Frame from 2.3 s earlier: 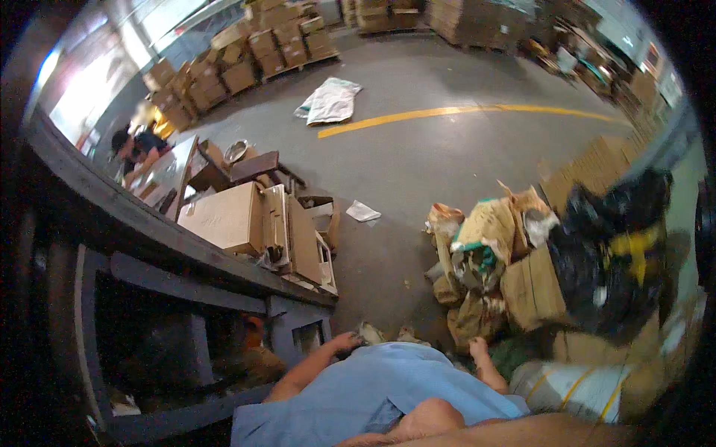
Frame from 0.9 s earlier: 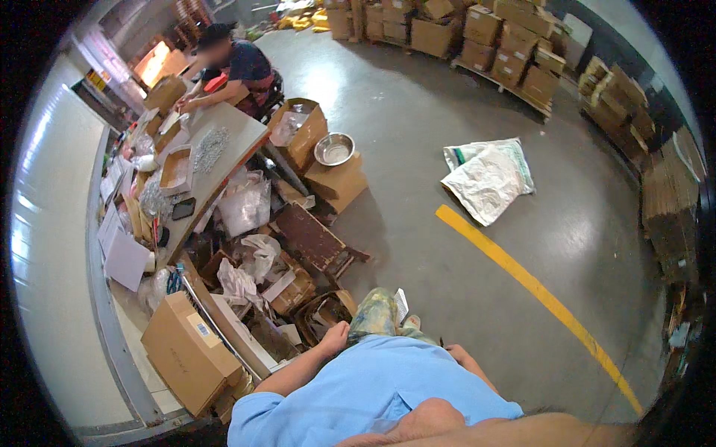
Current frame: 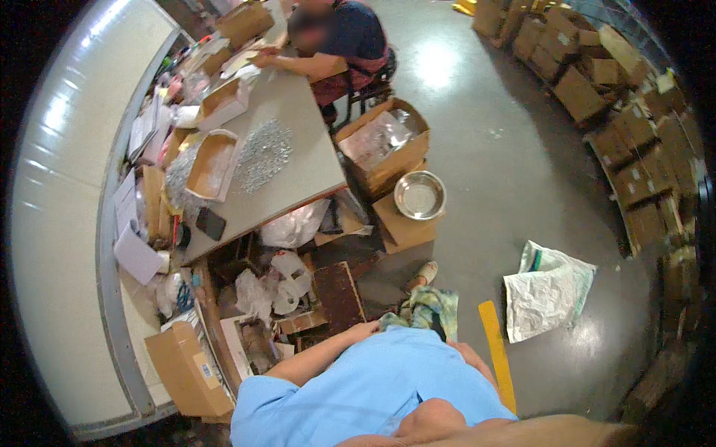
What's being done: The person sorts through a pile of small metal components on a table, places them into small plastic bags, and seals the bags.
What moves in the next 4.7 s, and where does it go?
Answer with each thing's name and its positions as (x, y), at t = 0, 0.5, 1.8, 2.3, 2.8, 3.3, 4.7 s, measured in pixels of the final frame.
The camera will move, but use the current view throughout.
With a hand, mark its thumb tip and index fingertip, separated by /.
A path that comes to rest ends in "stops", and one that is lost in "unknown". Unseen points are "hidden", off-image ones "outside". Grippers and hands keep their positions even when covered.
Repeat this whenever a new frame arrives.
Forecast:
small clear plastic bag: hidden hidden hidden hidden hidden (218, 164) (316, 236)
left hand: (385, 332)/(379, 330) (308, 212)/(295, 202) (301, 183)/(295, 165) (229, 147)/(228, 140) (230, 153)/(229, 153) (219, 157)/(216, 159) (309, 230)/(312, 231)
right hand: (448, 342)/(443, 351) (428, 281)/(424, 294) (387, 263)/(397, 254) (404, 270)/(414, 263) (415, 273)/(420, 266) (411, 268)/(416, 263) (318, 240)/(320, 228)

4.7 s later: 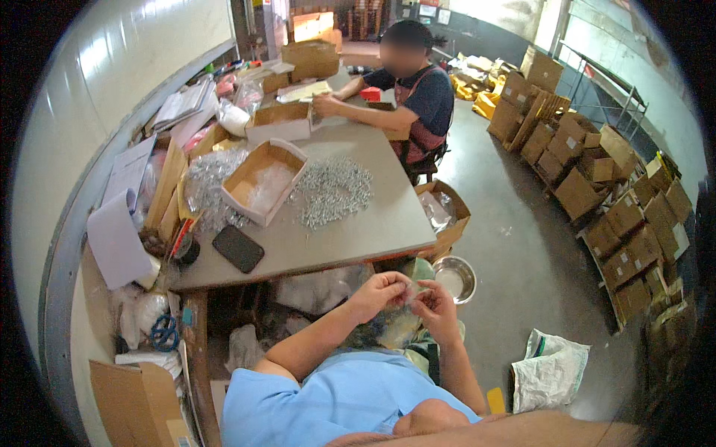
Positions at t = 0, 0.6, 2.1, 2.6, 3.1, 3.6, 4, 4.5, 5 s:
small clear plastic bag: (412, 294) (381, 308) (317, 292) (316, 300) (325, 313) (346, 316) hidden hidden hidden
few small metal screws: hidden hidden hidden hidden hidden hidden hidden (338, 225) (350, 241)
left hand: (404, 285)/(408, 288) (389, 320)/(383, 297) (322, 291)/(323, 290) (330, 297)/(326, 301) (338, 312)/(332, 314) (360, 321)/(354, 318) (375, 320)/(367, 316) (378, 317)/(372, 313) (382, 317)/(373, 319)
right hand: (416, 299)/(418, 285) (399, 313)/(402, 303) (310, 210)/(312, 210) (310, 208)/(314, 210) (291, 223)/(291, 220) (237, 247)/(235, 240) (375, 217)/(365, 210) (354, 235)/(340, 224) (363, 248)/(354, 230)

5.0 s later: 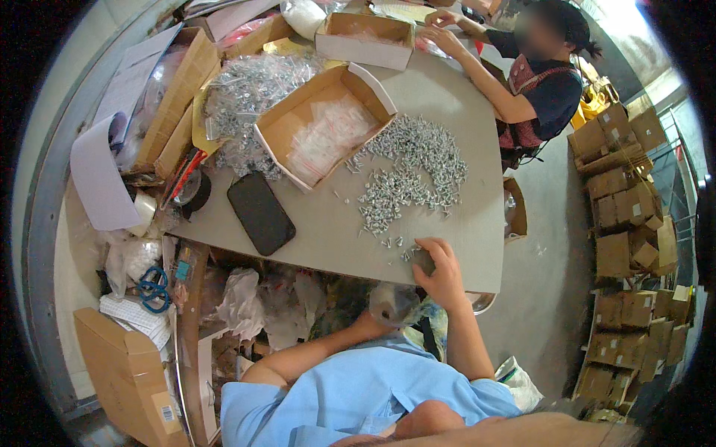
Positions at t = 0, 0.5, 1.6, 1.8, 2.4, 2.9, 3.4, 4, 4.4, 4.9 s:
few small metal screws: (409, 251) (412, 258) (402, 276) hidden hidden hidden hidden hidden hidden hidden
few small metal screws: hidden hidden hidden hidden hidden (389, 212) (409, 247) (405, 245) (403, 272) hidden
right hand: (420, 266)/(420, 242) (411, 263)/(412, 251) (399, 274)/(397, 263) (391, 246)/(395, 230) (387, 253)/(391, 247) (396, 230)/(392, 207) (412, 264)/(415, 239) (404, 253)/(402, 236) (400, 275)/(397, 265) (405, 273)/(402, 264)

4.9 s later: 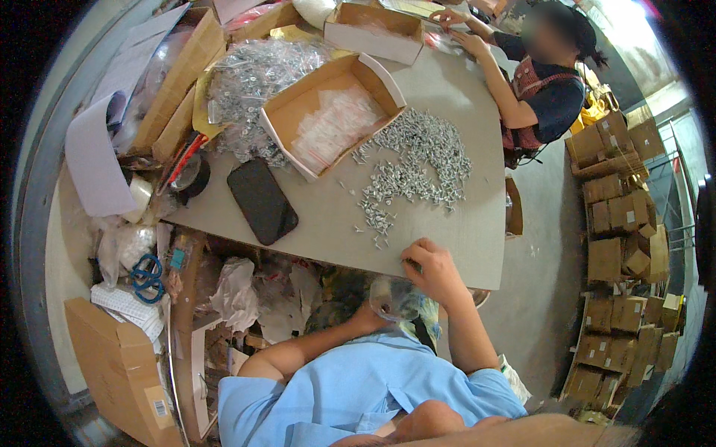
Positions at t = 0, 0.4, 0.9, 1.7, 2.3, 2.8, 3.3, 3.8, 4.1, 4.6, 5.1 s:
small clear plastic bag: hidden hidden (350, 336) (380, 340) (400, 337) (258, 77) hidden hidden hidden hidden hidden
small clear plastic bag: hidden hidden hidden hidden hidden hidden hidden (336, 111) (323, 99) (347, 272) (351, 298)
few small metal screws: hidden hidden hidden hidden hidden hidden hidden hidden hidden (384, 214) (409, 239)
left hand: (395, 323)/(392, 312) (399, 311)/(390, 307) (351, 352)/(361, 329) (374, 336)/(375, 330) (398, 327)/(394, 325) (280, 72)/(277, 79) (334, 119)/(333, 112) (335, 112)/(324, 104) (326, 95)/(316, 90) (343, 264)/(343, 264) (349, 287)/(351, 288)
right hand: (407, 267)/(405, 258) (405, 287)/(406, 281) (360, 344)/(356, 335) (386, 349)/(393, 338) (409, 343)/(415, 336) (455, 282)/(462, 284) (444, 270)/(449, 271) (439, 271)/(444, 270) (432, 265)/(438, 262) (387, 243)/(386, 214) (413, 262)/(417, 233)

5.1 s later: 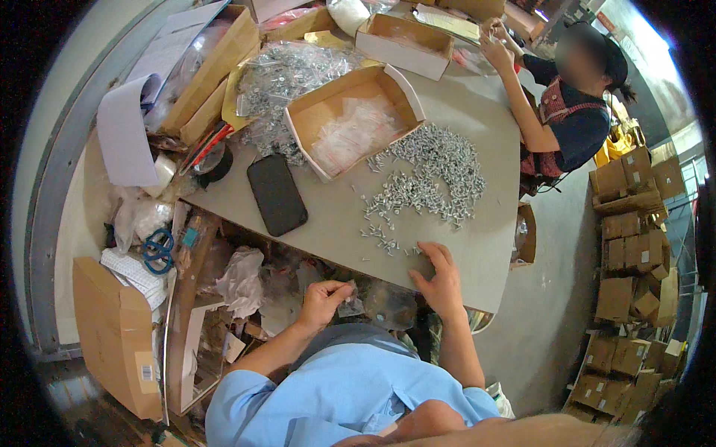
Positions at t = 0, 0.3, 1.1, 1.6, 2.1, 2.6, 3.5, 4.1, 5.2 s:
few small metal screws: (414, 250) (414, 250) (412, 274) hidden hidden hidden hidden hidden hidden
left hand: (349, 289)/(352, 290) (353, 295)/(353, 294) (386, 333)/(388, 325) (380, 333)/(381, 322) (391, 337)/(397, 322) (392, 342)/(399, 324) (395, 335)/(398, 322) stops
right hand: (415, 273)/(422, 245) (414, 266)/(417, 242) (412, 277)/(412, 268) (411, 276)/(412, 268) (402, 277)/(402, 266) (399, 271)/(398, 263) (388, 258)/(388, 250) (396, 257)/(397, 250) (378, 249)/(381, 244)

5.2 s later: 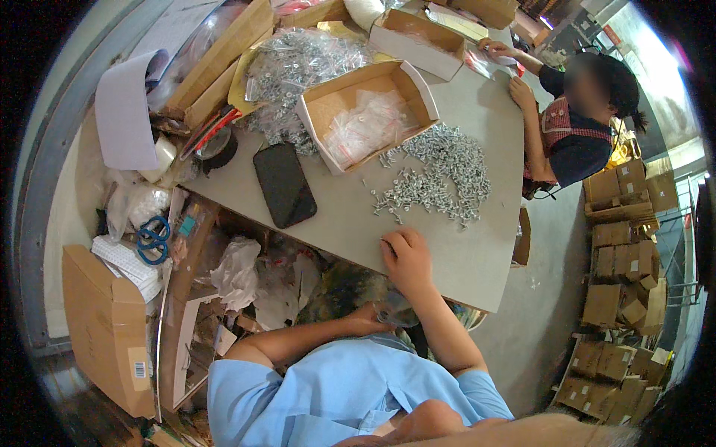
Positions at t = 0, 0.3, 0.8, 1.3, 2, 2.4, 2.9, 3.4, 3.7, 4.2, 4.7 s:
small clear plastic bag: hidden hidden hidden (363, 312) (388, 303) (388, 301) (398, 292) (390, 261) (325, 36) hidden hidden
small clear plastic bag: hidden hidden hidden hidden hidden hidden hidden hidden hidden (352, 121) (352, 283)
left hand: (393, 329)/(396, 316) (392, 327)/(397, 312) (389, 318)/(394, 295) (364, 336)/(373, 304) (386, 295)/(383, 290) (386, 293)/(382, 290) (390, 282)/(387, 285) (385, 248)/(380, 245) (334, 67)/(330, 60) (356, 116)/(353, 112) (365, 266)/(358, 268)
right hand: (384, 245)/(387, 240) (400, 273)/(404, 269) (405, 285)/(407, 280) (371, 325)/(368, 316) (397, 300)/(401, 293) (394, 302)/(396, 297) (412, 298)/(417, 294) (419, 282)/(423, 278) (421, 275)/(423, 272) (423, 273)/(424, 266) (404, 229)/(414, 199)

